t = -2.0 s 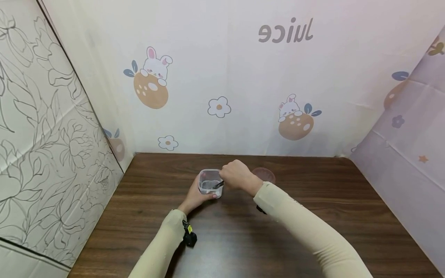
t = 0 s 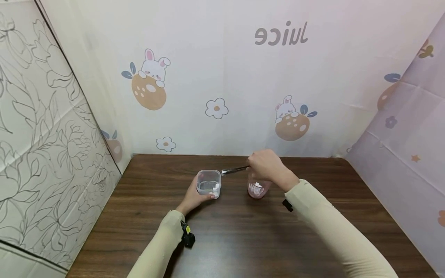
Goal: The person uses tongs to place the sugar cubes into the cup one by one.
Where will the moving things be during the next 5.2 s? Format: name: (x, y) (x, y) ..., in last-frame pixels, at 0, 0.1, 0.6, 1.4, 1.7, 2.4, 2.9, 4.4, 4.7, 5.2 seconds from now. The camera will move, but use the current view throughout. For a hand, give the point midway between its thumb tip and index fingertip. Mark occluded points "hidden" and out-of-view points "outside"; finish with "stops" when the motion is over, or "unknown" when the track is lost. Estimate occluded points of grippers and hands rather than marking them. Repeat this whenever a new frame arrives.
metal tongs: (236, 170) (239, 168) (249, 168) (271, 171) (273, 175) (271, 176) (268, 170) (225, 176) (222, 178) (220, 181)
white sugar cube: (224, 172) (226, 171) (235, 169) (255, 171) (257, 176) hidden hidden hidden hidden hidden
right hand: (259, 171) (262, 170) (274, 169) (292, 174) (295, 179) (293, 179) (289, 174) (246, 176) (242, 176) (239, 177)

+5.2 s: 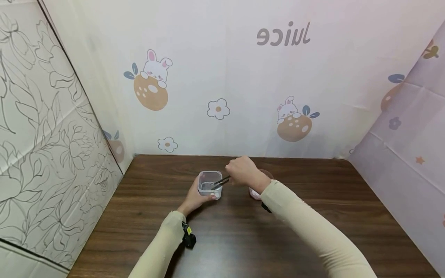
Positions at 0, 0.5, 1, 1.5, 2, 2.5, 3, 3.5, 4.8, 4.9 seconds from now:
metal tongs: (222, 182) (220, 184) (218, 184) (219, 184) (218, 186) (217, 186) (218, 181) (227, 174) (262, 166) (264, 167)
white sugar cube: hidden hidden hidden hidden hidden hidden (211, 185) (219, 178) (252, 170) (254, 170)
right hand: (241, 178) (234, 180) (232, 179) (233, 179) (230, 181) (231, 180) (235, 175) (248, 168) (286, 165) (289, 166)

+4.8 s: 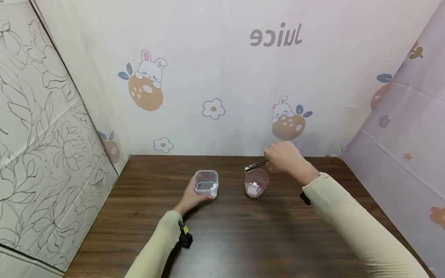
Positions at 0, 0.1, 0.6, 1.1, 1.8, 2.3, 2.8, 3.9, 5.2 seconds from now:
metal tongs: (257, 164) (259, 165) (266, 169) (264, 175) (263, 174) (265, 168) (256, 165) (222, 171) (214, 183)
white sugar cube: (247, 168) (249, 168) (256, 172) (254, 179) (254, 182) stops
right hand: (280, 163) (283, 164) (288, 169) (284, 174) (284, 174) (288, 169) (280, 166) (242, 170) (230, 179)

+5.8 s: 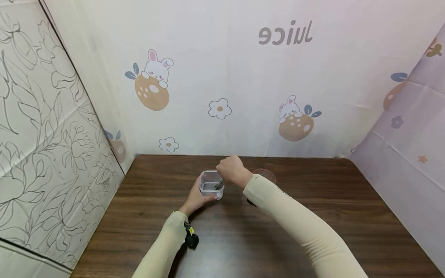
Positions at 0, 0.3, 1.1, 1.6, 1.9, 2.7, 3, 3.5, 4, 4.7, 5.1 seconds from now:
metal tongs: (220, 185) (220, 185) (219, 184) (220, 180) (221, 177) (234, 170) (243, 165) (262, 165) (274, 170) (276, 177) (271, 171)
white sugar cube: hidden hidden hidden (213, 185) (214, 183) (225, 176) (233, 170) (252, 169) (263, 174) (266, 186) (266, 186)
right hand: (234, 177) (232, 177) (234, 176) (236, 176) (239, 173) (255, 168) (265, 165) (288, 164) (295, 171) (298, 179) (295, 172)

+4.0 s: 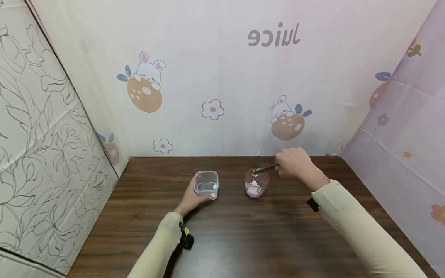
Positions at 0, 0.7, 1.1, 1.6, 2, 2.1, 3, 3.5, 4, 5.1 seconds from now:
metal tongs: (266, 168) (269, 175) (263, 169) (244, 167) (231, 171) (228, 173) (216, 180) (214, 183) (213, 186) (212, 186)
white sugar cube: (255, 173) (258, 184) stops
right hand: (286, 169) (290, 176) (286, 170) (268, 167) (253, 171) (250, 172) (234, 174) (228, 177) (224, 176) (223, 178)

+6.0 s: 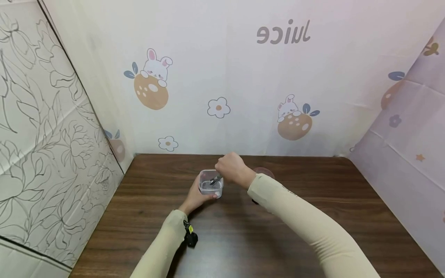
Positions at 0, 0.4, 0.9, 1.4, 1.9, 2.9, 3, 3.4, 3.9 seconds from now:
metal tongs: (216, 179) (216, 178) (224, 171) (238, 164) (252, 160) (273, 168) (273, 169) (274, 176) (273, 177)
white sugar cube: (211, 182) (210, 181) (217, 174) (230, 167) (242, 164) (261, 170) (261, 172) (262, 179) (266, 184)
right hand: (233, 171) (233, 170) (244, 164) (259, 163) (274, 161) (295, 170) (295, 171) (296, 176) (296, 178)

